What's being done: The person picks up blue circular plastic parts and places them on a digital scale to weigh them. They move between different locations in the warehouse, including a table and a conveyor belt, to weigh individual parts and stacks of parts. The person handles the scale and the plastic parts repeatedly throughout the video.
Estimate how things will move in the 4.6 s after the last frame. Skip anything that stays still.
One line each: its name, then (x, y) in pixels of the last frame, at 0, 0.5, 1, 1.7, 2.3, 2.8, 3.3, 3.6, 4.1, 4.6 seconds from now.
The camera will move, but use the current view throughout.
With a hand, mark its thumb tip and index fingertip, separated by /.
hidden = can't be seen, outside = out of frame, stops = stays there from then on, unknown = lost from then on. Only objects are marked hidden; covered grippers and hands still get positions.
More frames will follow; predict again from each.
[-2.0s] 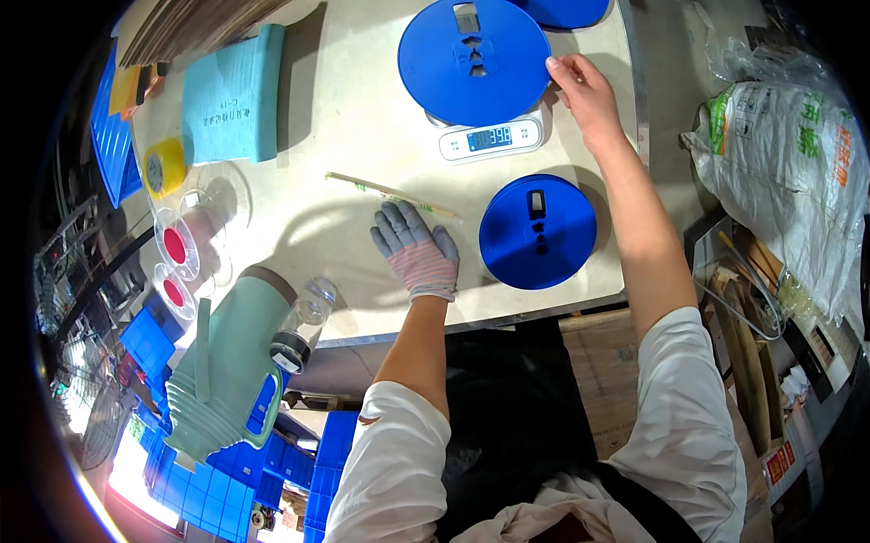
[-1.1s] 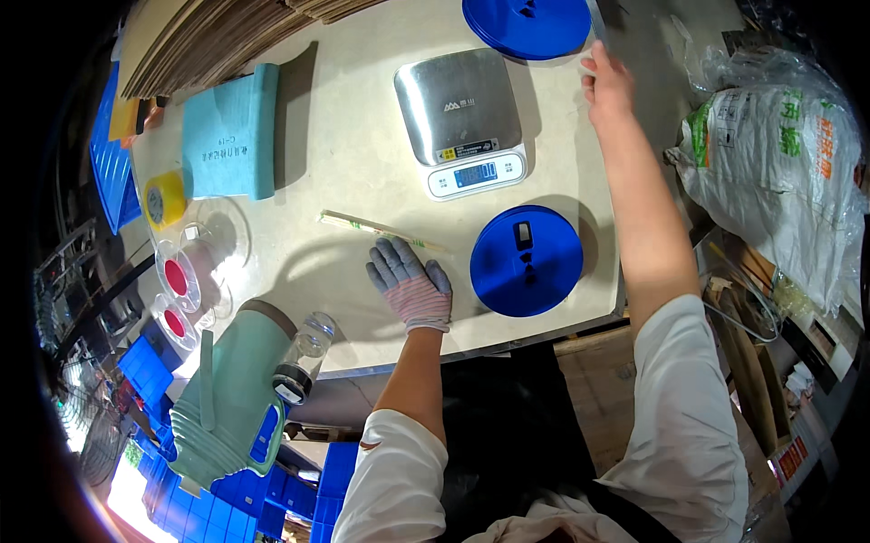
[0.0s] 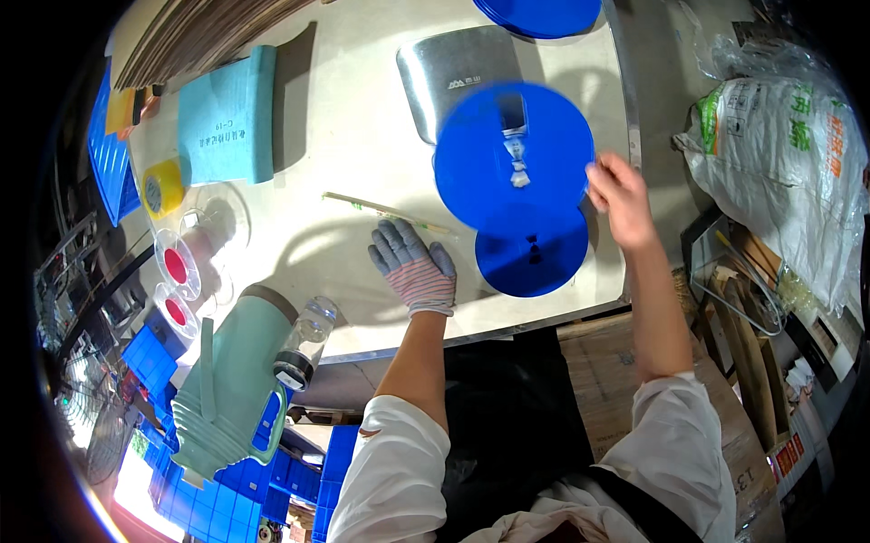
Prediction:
blue plastic disc: (514, 157) (466, 76) (464, 76) (464, 76) (464, 76) (467, 76) outside outside stops
blue plastic disc: (531, 247) (531, 247) (531, 247) (531, 247) (531, 247) (531, 247) (531, 247) (531, 247) (530, 242) (562, 201)
right hand: (590, 169)/(591, 178) (534, 74)/(539, 83) (613, 130)/(610, 157) (625, 143)/(620, 169) (625, 138)/(616, 160) (538, 81)/(540, 84) (591, 13)/(594, 21) (594, 172)/(596, 170) (582, 255)/(587, 255) (611, 192)/(610, 188)

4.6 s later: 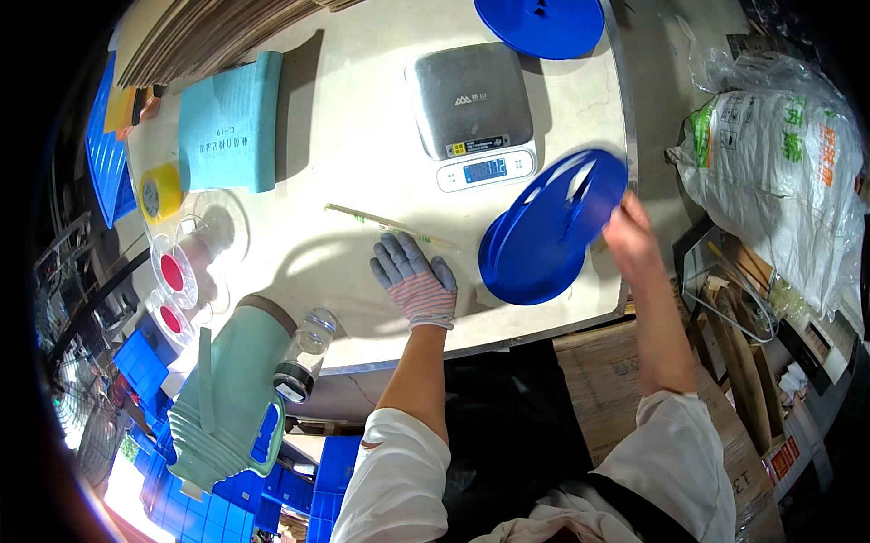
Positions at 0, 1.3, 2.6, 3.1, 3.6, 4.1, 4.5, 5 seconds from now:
blue plastic disc: (540, 12) (540, 12) (540, 12) (540, 12) (540, 12) (540, 12) outside (533, 33)
blue plastic disc: (563, 217) (480, 97) (474, 94) stops
right hand: (610, 207)/(609, 204) (556, 105)/(550, 100) (613, 237)/(610, 243) (610, 236)/(609, 242) (616, 210)/(613, 211) (580, 61)/(572, 72) (561, 27)/(562, 42) (572, 84)/(572, 87)

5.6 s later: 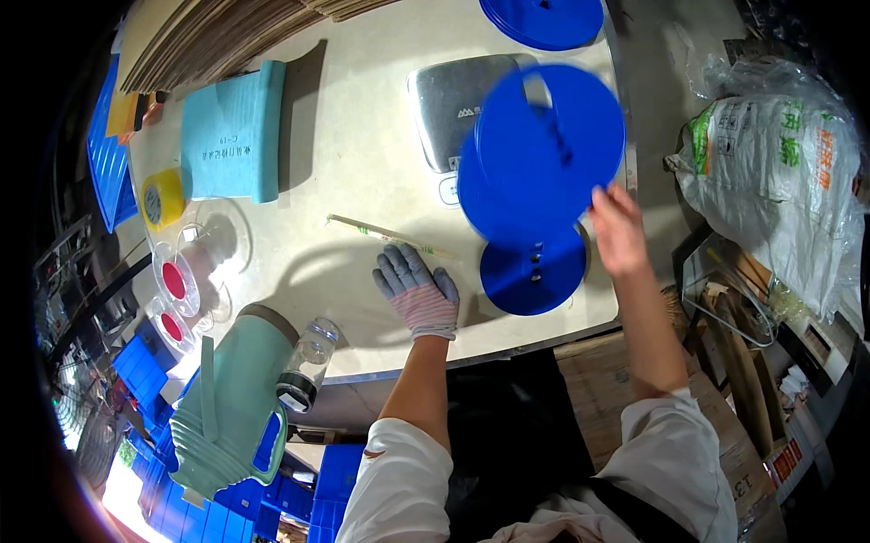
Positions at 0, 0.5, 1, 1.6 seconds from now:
blue plastic disc: (542, 10) (542, 10) (544, 9) (587, 15)
blue plastic disc: (551, 143) (549, 241) stops
right hand: (595, 187)/(589, 183) (596, 274)/(604, 275) (581, 39)/(585, 56) (609, 75)/(604, 80)

